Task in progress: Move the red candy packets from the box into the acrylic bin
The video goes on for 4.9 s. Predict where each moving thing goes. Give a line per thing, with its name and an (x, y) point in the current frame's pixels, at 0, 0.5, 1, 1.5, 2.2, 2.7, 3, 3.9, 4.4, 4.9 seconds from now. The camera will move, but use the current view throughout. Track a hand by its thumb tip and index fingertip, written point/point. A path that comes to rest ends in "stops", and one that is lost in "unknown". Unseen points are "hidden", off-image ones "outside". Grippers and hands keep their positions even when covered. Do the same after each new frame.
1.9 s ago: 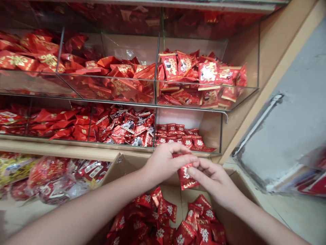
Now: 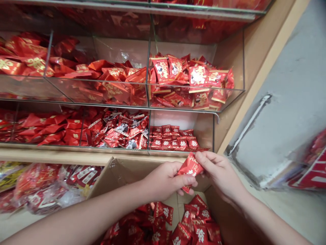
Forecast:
red candy packet: (190, 170) (189, 166) (189, 169) (182, 171) (186, 130) (182, 132) (181, 132) hidden hidden hidden
left hand: (197, 178)/(199, 181) (195, 173)/(198, 175) (198, 178)/(197, 174) (183, 153)/(180, 161) (176, 134)/(180, 130) (179, 136)/(178, 133) (179, 137)/(177, 135) (165, 219)/(165, 225) outside (175, 201)/(184, 189)
right hand: (198, 154)/(198, 168) (193, 162)/(197, 170) (193, 160)/(197, 169) (180, 177)/(182, 174) (188, 134)/(190, 131) (182, 129)/(184, 128) (182, 133)/(185, 132) (187, 166)/(184, 172) unknown

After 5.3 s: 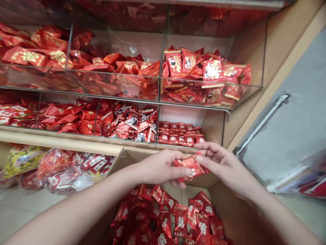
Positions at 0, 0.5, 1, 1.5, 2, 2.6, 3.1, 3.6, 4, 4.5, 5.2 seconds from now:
red candy packet: (191, 167) (193, 160) (186, 158) (188, 156) (193, 165) (186, 164) (179, 150) (178, 158) (178, 157) (184, 152) (180, 157)
left hand: (194, 174)/(198, 172) (192, 152)/(193, 155) (181, 142)/(182, 146) (192, 161)/(194, 150) (188, 164)/(191, 164) (188, 152)/(195, 155) (193, 157)/(189, 147) (186, 146)/(184, 150) (187, 146)/(185, 151) (191, 155)/(184, 140) (188, 150)/(185, 151)
right hand: (198, 157)/(196, 148) (202, 151)/(201, 152) (199, 163)/(200, 167) (203, 167)/(203, 166) (193, 173)/(192, 161) (194, 175)/(191, 166) (186, 166)/(189, 166) (191, 169)/(199, 183) (187, 169)/(191, 176) (189, 162)/(189, 166) (185, 162)/(185, 170)

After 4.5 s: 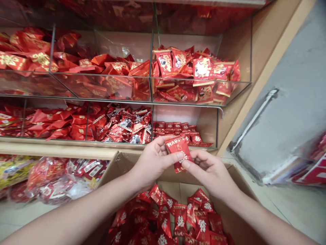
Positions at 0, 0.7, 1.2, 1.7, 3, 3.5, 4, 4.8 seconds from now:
red candy packet: (179, 152) (175, 157) (172, 157) (175, 165) (186, 123) (189, 126) hidden hidden
left hand: (186, 154)/(178, 140) (183, 149)/(180, 151) (178, 142)/(174, 142) (183, 149)/(180, 158) (181, 130)/(185, 122) (189, 132)/(189, 129) (188, 132)/(187, 129) (177, 134)/(177, 130)
right hand: (185, 161)/(185, 166) (180, 163)/(181, 170) (182, 170)/(194, 186) (177, 169)/(184, 181) (191, 125)/(189, 130) unknown

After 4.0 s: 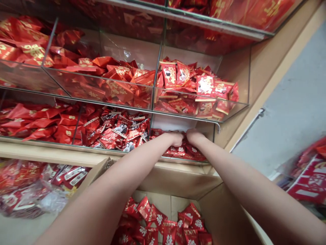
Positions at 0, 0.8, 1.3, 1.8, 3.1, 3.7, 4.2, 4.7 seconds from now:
red candy packet: hidden hidden hidden hidden (175, 171) (176, 165) (180, 171) (186, 174)
left hand: (184, 143)/(183, 139) (174, 144)/(174, 140) outside (164, 218)/(171, 214) (172, 162)/(170, 166) (174, 164)/(177, 160) (176, 174)/(172, 181) (180, 175)/(166, 193)
right hand: (184, 138)/(186, 135) (180, 139)/(181, 137) outside unknown

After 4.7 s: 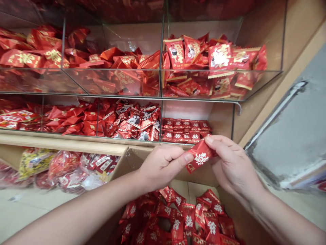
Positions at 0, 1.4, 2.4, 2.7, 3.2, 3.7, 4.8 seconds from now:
red candy packet: (200, 156) (192, 127) (169, 128) (168, 131) hidden hidden hidden
left hand: (192, 157)/(180, 174) (192, 163)/(192, 161) (190, 229)/(200, 230) (192, 230)/(198, 229) (178, 240)/(182, 234) (175, 240)/(175, 231) (184, 203)/(189, 181)
right hand: (206, 139)/(205, 143) (192, 122)/(195, 127) (167, 129)/(168, 127) (162, 134)/(166, 131) (168, 127)/(170, 128) outside (198, 207)/(194, 200)

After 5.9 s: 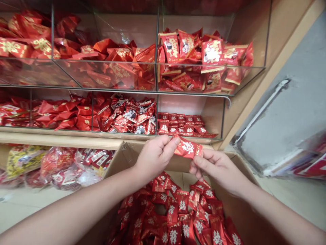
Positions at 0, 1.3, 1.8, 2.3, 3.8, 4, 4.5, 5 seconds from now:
red candy packet: (187, 148) (184, 151) (184, 157) (186, 154) (184, 164) (188, 156) (186, 159) (186, 162)
left hand: (179, 140)/(169, 156) (193, 161)/(188, 147) (193, 159)/(192, 160) (192, 153)/(189, 155) (191, 159)/(181, 157) (197, 171)/(189, 156) (193, 164)/(190, 164) (197, 170)/(200, 165)
right hand: (194, 158)/(194, 166) (191, 161)/(186, 164) (194, 163)/(199, 170) (186, 164)/(187, 166) (185, 166)/(183, 162) (189, 158)/(188, 156) (189, 158)/(191, 158) (191, 154)/(194, 159)

